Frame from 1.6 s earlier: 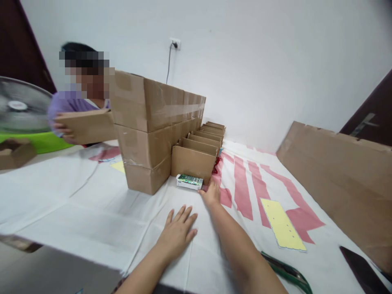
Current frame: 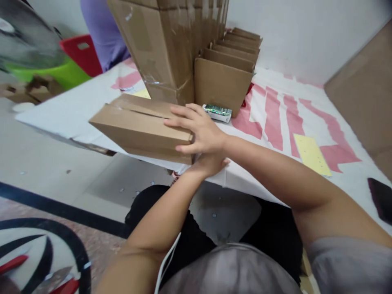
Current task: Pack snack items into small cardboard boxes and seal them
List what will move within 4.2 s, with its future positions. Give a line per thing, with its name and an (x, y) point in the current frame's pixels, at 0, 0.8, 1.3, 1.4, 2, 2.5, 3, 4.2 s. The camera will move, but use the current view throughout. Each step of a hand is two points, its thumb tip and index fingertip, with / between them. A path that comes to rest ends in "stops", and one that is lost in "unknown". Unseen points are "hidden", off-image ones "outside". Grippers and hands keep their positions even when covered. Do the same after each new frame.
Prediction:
small taped cardboard box: (146, 128) (244, 157) (244, 157) (245, 158) (252, 167) (248, 171) (249, 171) (252, 168)
green utility knife: hidden hidden (302, 179) (301, 182) (266, 125) (266, 122) (285, 134) (320, 202)
left hand: (234, 165)/(234, 149) (224, 154)/(227, 137) (215, 139)/(223, 126) (217, 141)/(224, 124) (228, 147)/(232, 123) stops
right hand: (176, 149)/(165, 123) (271, 184)/(266, 157) (299, 178)/(295, 166) (301, 183)/(294, 173) (285, 130)/(267, 117) (255, 135)/(235, 126) (271, 144)/(251, 137) (300, 137)/(290, 131)

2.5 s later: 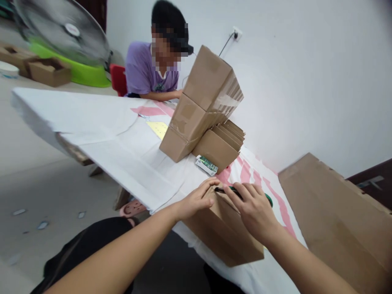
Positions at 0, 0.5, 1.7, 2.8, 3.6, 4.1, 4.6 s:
green utility knife: (245, 194) (254, 207) (271, 275) stops
right hand: (236, 199)/(224, 188) (244, 210)/(233, 200) (262, 211)/(257, 204) (220, 198)/(217, 201) (223, 195)/(220, 198) (231, 187)/(229, 188) (272, 218)/(268, 217)

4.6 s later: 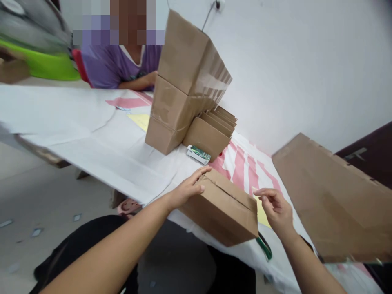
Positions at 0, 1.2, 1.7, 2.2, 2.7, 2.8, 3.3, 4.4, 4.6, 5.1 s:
small taped cardboard box: (220, 207) (222, 208) (224, 219) (229, 211) (228, 217) (228, 218) (228, 218) (225, 212) (227, 210) (234, 210)
purple tissue pack: hidden hidden (221, 203) (221, 203) (221, 203) (221, 203) (221, 203) (213, 196) (215, 193) (269, 168)
left hand: (205, 187)/(212, 169) (208, 191)/(210, 167) (201, 205)/(202, 211) (203, 214)/(210, 210) (207, 219)/(217, 175) (204, 221)/(213, 170) (204, 220)/(203, 161) (207, 190)/(202, 178) (208, 187)/(203, 178) (219, 159)/(215, 151)
right hand: (263, 197)/(260, 196) (268, 244)/(265, 245) (268, 229)/(254, 218) (261, 218)/(258, 210) (243, 216)/(234, 205) (237, 216)/(223, 207) (211, 203)/(200, 182) (223, 205)/(223, 209) (226, 201)/(227, 205) (280, 167)/(276, 169)

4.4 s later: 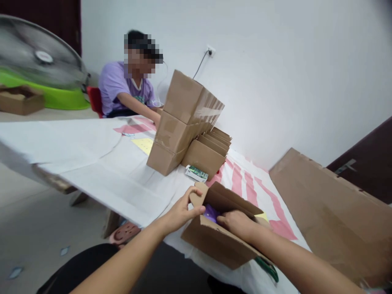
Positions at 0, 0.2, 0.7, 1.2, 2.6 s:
small taped cardboard box: (224, 230) (226, 228) (233, 227) stops
purple tissue pack: (211, 214) (214, 211) (258, 184) (244, 161) (287, 290)
left hand: (206, 207)/(201, 195) (207, 204)/(202, 196) (215, 177)/(212, 169) (241, 158)/(233, 145) (189, 254)/(199, 202)
right hand: (222, 223)/(223, 227) (224, 219)/(226, 223) (269, 182)/(266, 185) (251, 165)/(252, 162) outside/(278, 266)

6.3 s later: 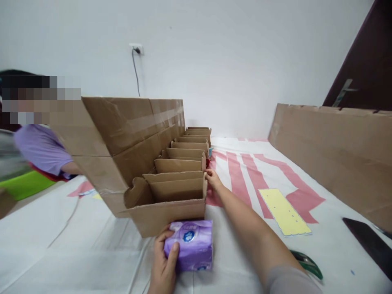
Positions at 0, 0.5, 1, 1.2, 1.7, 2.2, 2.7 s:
small white sticker: hidden hidden hidden hidden hidden (242, 185) (274, 202)
right hand: (204, 174)/(205, 171) (204, 174)/(205, 171) (204, 173)/(205, 170) (206, 173)/(204, 170) (207, 173)/(206, 173) (239, 181)/(240, 182) (271, 202)/(276, 204)

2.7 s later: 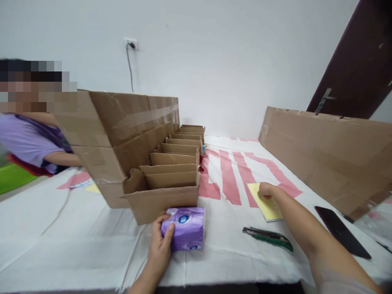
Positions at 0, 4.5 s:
right hand: (257, 195)/(261, 196) (199, 193)/(194, 190)

